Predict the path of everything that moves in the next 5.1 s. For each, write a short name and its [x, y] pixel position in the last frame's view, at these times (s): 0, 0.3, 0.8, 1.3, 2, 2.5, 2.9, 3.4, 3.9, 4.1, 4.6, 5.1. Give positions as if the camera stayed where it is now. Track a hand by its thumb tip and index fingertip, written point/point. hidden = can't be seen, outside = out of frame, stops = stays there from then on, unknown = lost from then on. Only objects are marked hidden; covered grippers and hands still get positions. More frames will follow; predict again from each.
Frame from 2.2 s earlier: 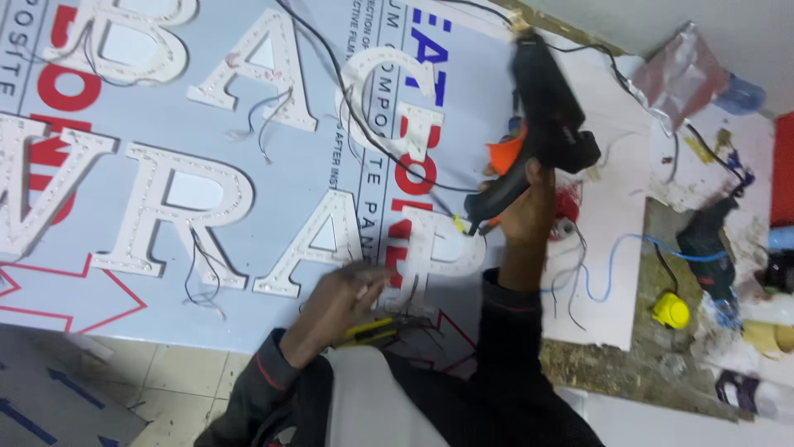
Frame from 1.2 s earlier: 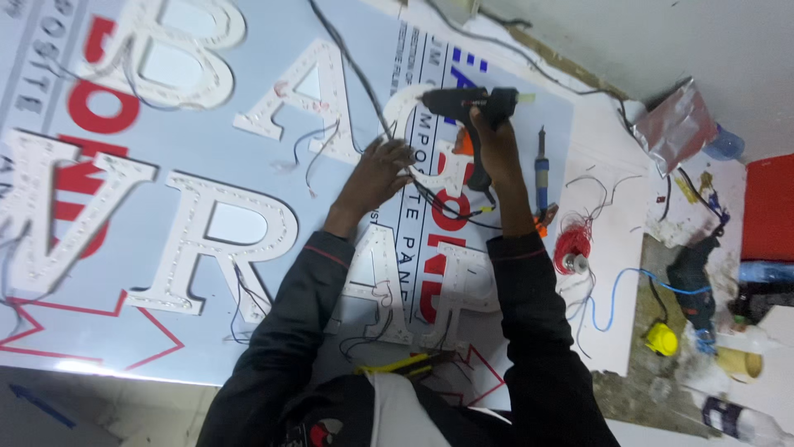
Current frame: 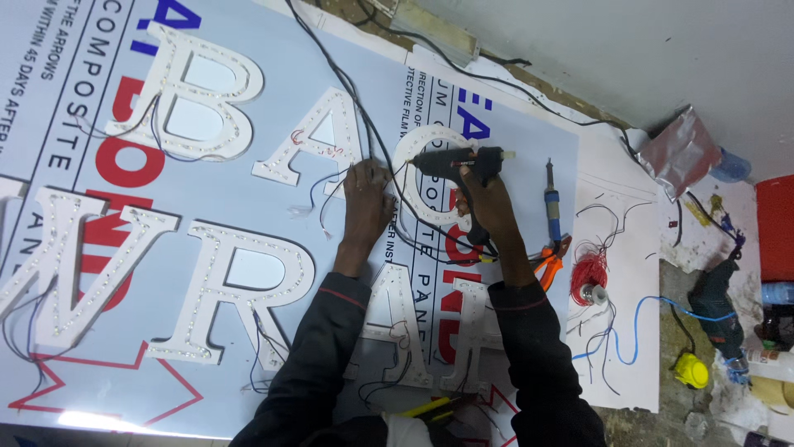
black hot glue gun with orange trigger: [464, 169] [465, 170] [462, 171] [462, 179] [476, 157] [477, 159] [476, 158] [505, 153] [518, 169] [513, 171] [514, 168] [513, 179]
right hand: [454, 171]/[457, 179] [459, 168]/[456, 175] [458, 169]/[455, 180] [461, 176]/[458, 188] [470, 155]/[474, 156] [471, 155]/[465, 166] [469, 155]/[461, 176] [506, 142]/[497, 151] [514, 163]/[509, 172] [513, 165]/[504, 176] [509, 163]/[503, 174] [514, 176]/[510, 182]

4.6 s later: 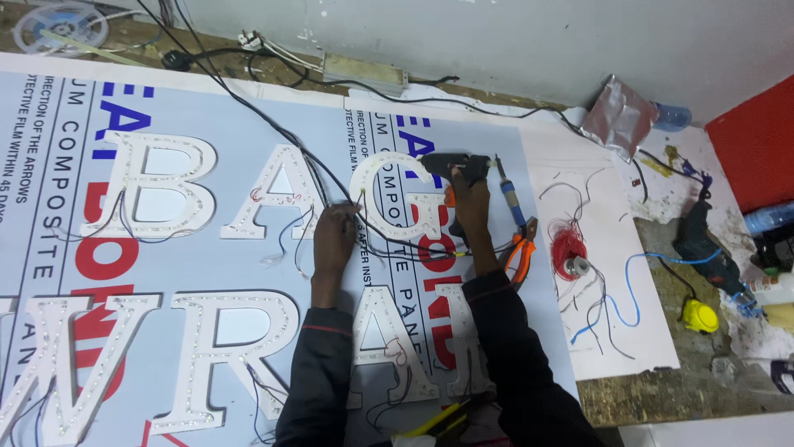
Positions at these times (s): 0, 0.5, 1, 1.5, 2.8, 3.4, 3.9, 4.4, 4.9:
black hot glue gun with orange trigger: [459, 171] [464, 181] [470, 187] [477, 185] [475, 222] [489, 217] [483, 214] [478, 240] [477, 240]
black power cords: [342, 199] [345, 200] [342, 201] [342, 203] [345, 210] stops
left hand: [347, 220]/[359, 210] [347, 219]/[363, 209] [350, 222]/[367, 210] [346, 219]/[362, 218] [356, 226]/[372, 229] [356, 221]/[368, 234] stops
right hand: [452, 168]/[452, 179] [463, 178]/[463, 184] [465, 185]/[462, 194] [474, 185]/[476, 189] [465, 219]/[474, 228] [482, 217]/[479, 225] [479, 213]/[479, 223] [464, 241]/[473, 256] [470, 239]/[468, 258]

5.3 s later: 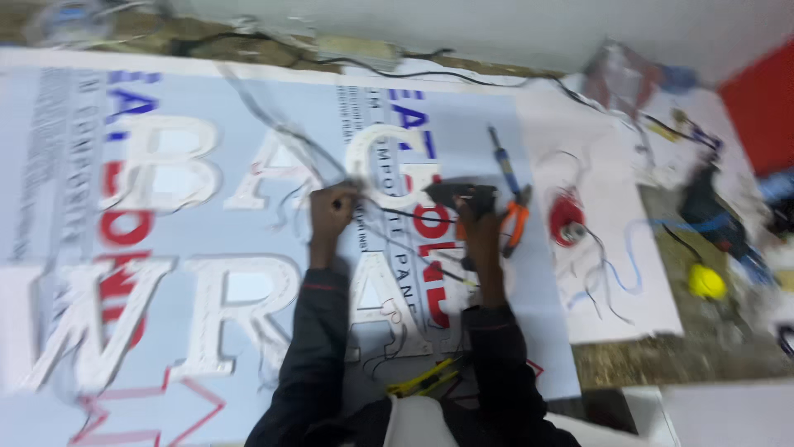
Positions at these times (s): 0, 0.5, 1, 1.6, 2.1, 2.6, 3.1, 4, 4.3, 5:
black hot glue gun with orange trigger: [464, 201] [497, 203] [487, 246] [500, 246] [488, 190] [451, 195] [433, 198] [404, 180] [405, 180] [433, 212]
black power cords: [340, 183] [276, 187] [335, 195] [318, 186] [326, 171] [338, 188] [343, 207] [342, 211] stops
left hand: [352, 193]/[359, 191] [283, 205]/[294, 195] [385, 196]/[379, 187] [430, 215]/[429, 183] [370, 169]/[361, 164] [380, 207]/[373, 193] [370, 223]/[372, 216] [378, 229]/[373, 215] [378, 230]/[372, 216] [384, 232]/[375, 219]
right hand: [454, 196]/[460, 204] [485, 221]/[488, 206] [467, 246]/[465, 237] [477, 248]/[480, 239] [463, 202]/[474, 195] [442, 202]/[443, 199] [426, 198]/[422, 219] [397, 178]/[398, 186] [399, 180]/[398, 189] [431, 214]/[426, 220]

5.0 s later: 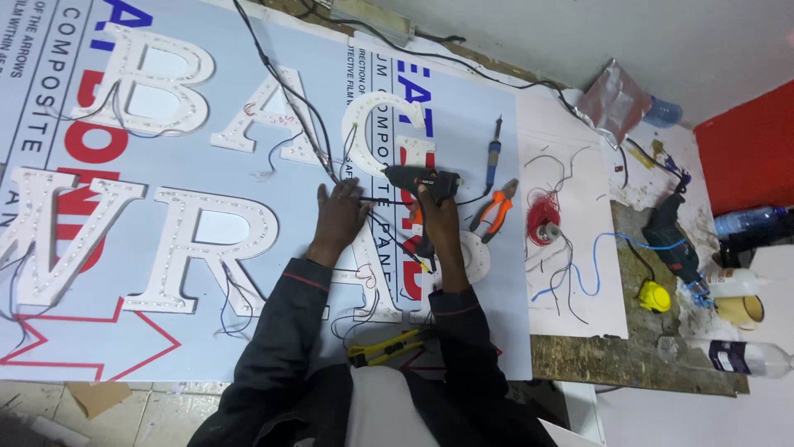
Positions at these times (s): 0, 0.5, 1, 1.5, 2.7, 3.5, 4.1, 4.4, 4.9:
black hot glue gun with orange trigger: [424, 187] [421, 186] [424, 186] [454, 189] [422, 184] [401, 212] [386, 184] [343, 133] [331, 126]
black power cords: [335, 179] [335, 177] [335, 179] [337, 180] [291, 146] [293, 111] [260, 129] [212, 132] [212, 134]
blue soldering iron: [494, 151] [494, 151] [494, 151] [494, 151] [494, 151] [494, 151] [481, 145] [469, 142] [456, 136]
right hand: [422, 188]/[416, 194] [417, 187]/[408, 205] [420, 187]/[410, 195] [453, 189]/[447, 195] [424, 184]/[409, 167] [404, 231]/[400, 219] [380, 190]/[380, 185] [334, 126]/[340, 138] [329, 119]/[332, 131]

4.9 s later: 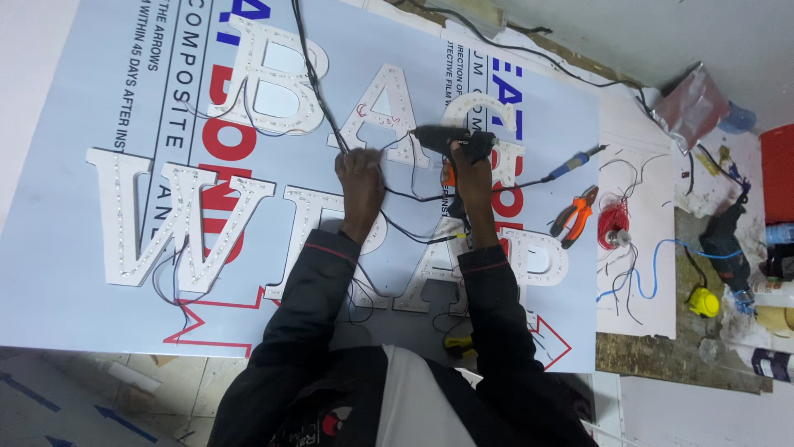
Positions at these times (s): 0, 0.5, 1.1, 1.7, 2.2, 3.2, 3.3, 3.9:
black hot glue gun with orange trigger: [457, 148] [457, 150] [455, 148] [452, 153] [434, 142] [412, 131] [412, 130] [409, 125]
left hand: [377, 169]/[380, 152] [390, 173]/[389, 168] [397, 173]/[394, 168] [395, 177]/[395, 167] stops
right hand: [457, 142]/[455, 152] [455, 149]/[452, 161] [450, 144]/[448, 156] [448, 153]/[447, 162] [432, 139]/[429, 143] [406, 129]/[402, 144] [405, 127]/[401, 142] [403, 122]/[400, 135]

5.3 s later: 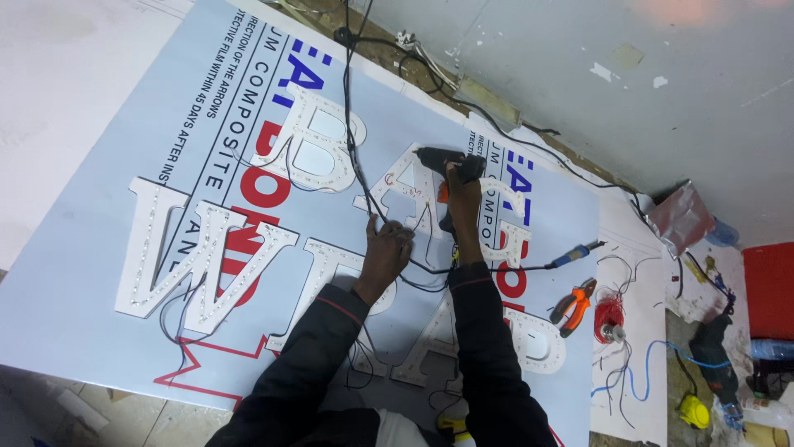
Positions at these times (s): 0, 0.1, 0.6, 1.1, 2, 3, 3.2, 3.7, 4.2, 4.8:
black hot glue gun with orange trigger: [452, 168] [454, 168] [463, 173] [468, 179] [462, 213] [488, 252] [479, 256] [472, 254] [468, 251] [484, 260]
right hand: [449, 165]/[447, 173] [451, 166]/[448, 175] [458, 168]/[456, 176] [464, 179]/[464, 189] [457, 210]/[454, 221] [483, 252]/[477, 266] [478, 254]/[471, 263] [470, 253]/[465, 264] [466, 250]/[457, 261] [482, 258]/[480, 269]

